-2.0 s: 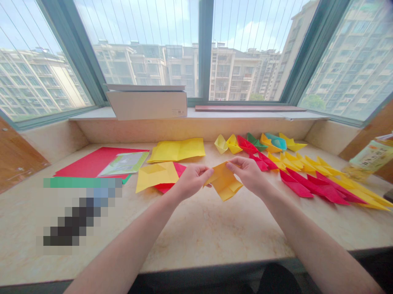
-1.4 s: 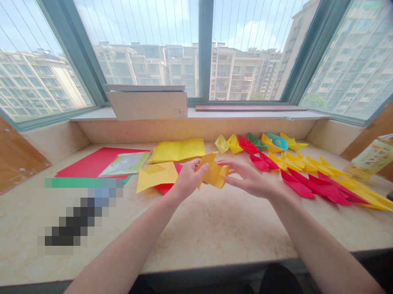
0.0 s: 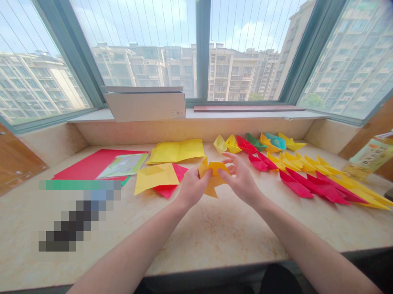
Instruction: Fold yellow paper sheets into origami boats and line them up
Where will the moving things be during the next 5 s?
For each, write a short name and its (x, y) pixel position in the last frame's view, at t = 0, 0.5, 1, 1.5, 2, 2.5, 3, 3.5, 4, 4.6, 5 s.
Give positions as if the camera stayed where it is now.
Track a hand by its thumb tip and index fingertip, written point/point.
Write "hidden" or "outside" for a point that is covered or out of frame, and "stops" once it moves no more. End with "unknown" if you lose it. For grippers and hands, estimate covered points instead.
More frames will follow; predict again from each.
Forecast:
yellow origami paper boat: (212, 175) (208, 167) (210, 169) (206, 163) (203, 164) (207, 167) (212, 170) (213, 171) (209, 169) (210, 170) (211, 174)
left hand: (215, 170)/(213, 173) (208, 163)/(207, 162) (216, 169)/(216, 168) (209, 164)/(210, 162) (207, 162)/(208, 160) (210, 166)/(209, 168) (214, 171)/(213, 174) (218, 173)/(217, 173) (208, 165)/(212, 165) (209, 166)/(213, 168) (206, 169)/(206, 165)
right hand: (219, 170)/(221, 155) (218, 173)/(218, 161) (226, 166)/(220, 161) (226, 170)/(220, 173) (225, 174)/(217, 177) (221, 172)/(220, 158) (218, 168)/(218, 161) (216, 170)/(216, 170) (221, 172)/(214, 159) (220, 174)/(213, 158) (222, 177)/(211, 165)

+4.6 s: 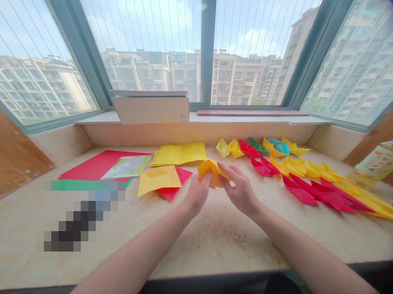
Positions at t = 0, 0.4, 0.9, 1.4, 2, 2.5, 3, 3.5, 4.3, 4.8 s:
yellow origami paper boat: (213, 173) (214, 178) (221, 174) (225, 173) (226, 171) (224, 169) (218, 181) (213, 187) (212, 186) (215, 180)
left hand: (212, 169)/(216, 171) (209, 173)/(209, 168) (213, 173)/(215, 162) (215, 172)/(219, 167) (219, 172)/(219, 172) (216, 171)/(216, 170) (207, 181)/(209, 184) (207, 189)/(205, 193) (207, 185)/(207, 181) (212, 184)/(207, 188)
right hand: (223, 178)/(216, 162) (225, 181)/(214, 168) (234, 170)/(226, 168) (236, 164)/(229, 165) (235, 160)/(237, 153) (236, 160)/(235, 154) (221, 181)/(218, 184) (216, 191)/(217, 196) (218, 185)/(217, 183) (221, 178)/(219, 176)

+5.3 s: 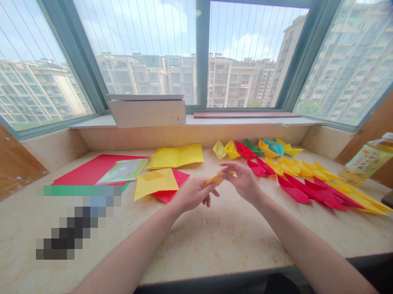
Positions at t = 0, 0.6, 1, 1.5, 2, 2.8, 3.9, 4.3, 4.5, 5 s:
yellow origami paper boat: (214, 179) (218, 179) (219, 174) (223, 177) (225, 177) (218, 180) (211, 172) stops
left hand: (217, 185)/(218, 192) (217, 181)/(220, 194) (218, 176)/(222, 193) (222, 180)/(226, 198) (223, 182)/(226, 196) (219, 177)/(220, 182) (210, 171)/(217, 172) (211, 170)/(216, 173) (211, 171)/(215, 175) (214, 173)/(218, 174)
right hand: (220, 174)/(219, 165) (222, 171)/(221, 172) (225, 168)/(220, 161) (227, 165)/(218, 169) (239, 158)/(228, 164) (232, 163)/(221, 172) (215, 181)/(213, 179) (218, 181)/(214, 179) (218, 179)/(214, 178) (221, 174)/(214, 173)

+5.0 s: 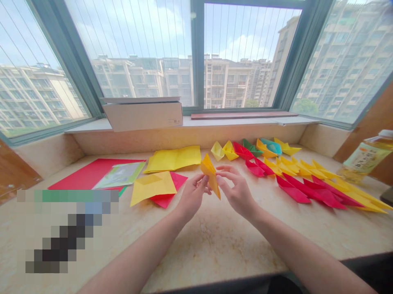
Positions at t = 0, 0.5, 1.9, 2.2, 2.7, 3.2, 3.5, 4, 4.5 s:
yellow origami paper boat: (211, 175) (209, 171) (211, 175) (212, 183) (212, 183) (211, 180) (240, 175) (284, 193) (284, 187)
left hand: (211, 175)/(216, 177) (215, 177)/(216, 173) (209, 181)/(204, 163) (208, 184)/(211, 186) (211, 184)/(211, 186) (206, 182)/(209, 176) (208, 183)/(212, 177) (277, 207)/(278, 194) (289, 206)/(282, 202)
right hand: (219, 177)/(212, 176) (217, 179)/(211, 178) (219, 179)/(217, 183) (215, 184)/(214, 188) (214, 183)/(212, 187) (216, 181)/(217, 185) (249, 181)/(247, 187) (292, 186)/(287, 186) (300, 197)/(296, 196)

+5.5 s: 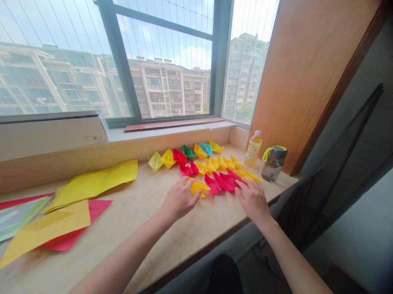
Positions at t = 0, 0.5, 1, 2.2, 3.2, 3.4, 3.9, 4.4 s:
yellow origami paper boat: (198, 188) (197, 188) (200, 187) (191, 193) stops
creased yellow paper sheet: (49, 228) (49, 228) (49, 228) (67, 224) (99, 205) (111, 201) (119, 203) (118, 205)
left hand: (200, 192)/(196, 182) (204, 199)/(198, 198) (200, 203)/(200, 200) (76, 227)/(74, 225) (74, 202)/(78, 218) (89, 197)/(106, 201) (104, 206)/(111, 199) (106, 212)/(114, 199)
right hand: (237, 189)/(236, 182) (235, 189)/(234, 184) (236, 190)/(233, 184) (180, 201)/(176, 196) (120, 205)/(117, 197) (123, 195)/(120, 193) (132, 193)/(133, 194) (130, 197)/(133, 194)

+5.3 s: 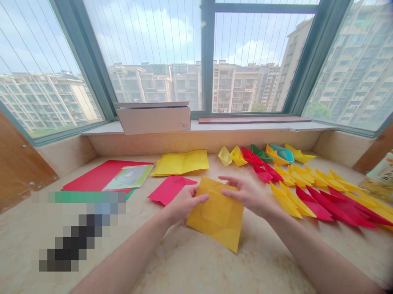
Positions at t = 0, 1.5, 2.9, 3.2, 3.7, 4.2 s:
creased yellow paper sheet: (217, 212) (215, 199) (219, 201) (218, 196) (219, 196) (217, 191)
left hand: (212, 197)/(215, 192) (198, 180)/(201, 184) (207, 188)/(208, 186) (207, 188)/(208, 184) (206, 186)/(207, 183) (204, 187)/(201, 185)
right hand: (222, 191)/(217, 179) (237, 193)/(230, 198) (227, 182)/(224, 182) (228, 178)/(225, 178) (229, 178)/(227, 174) (227, 183)/(225, 166)

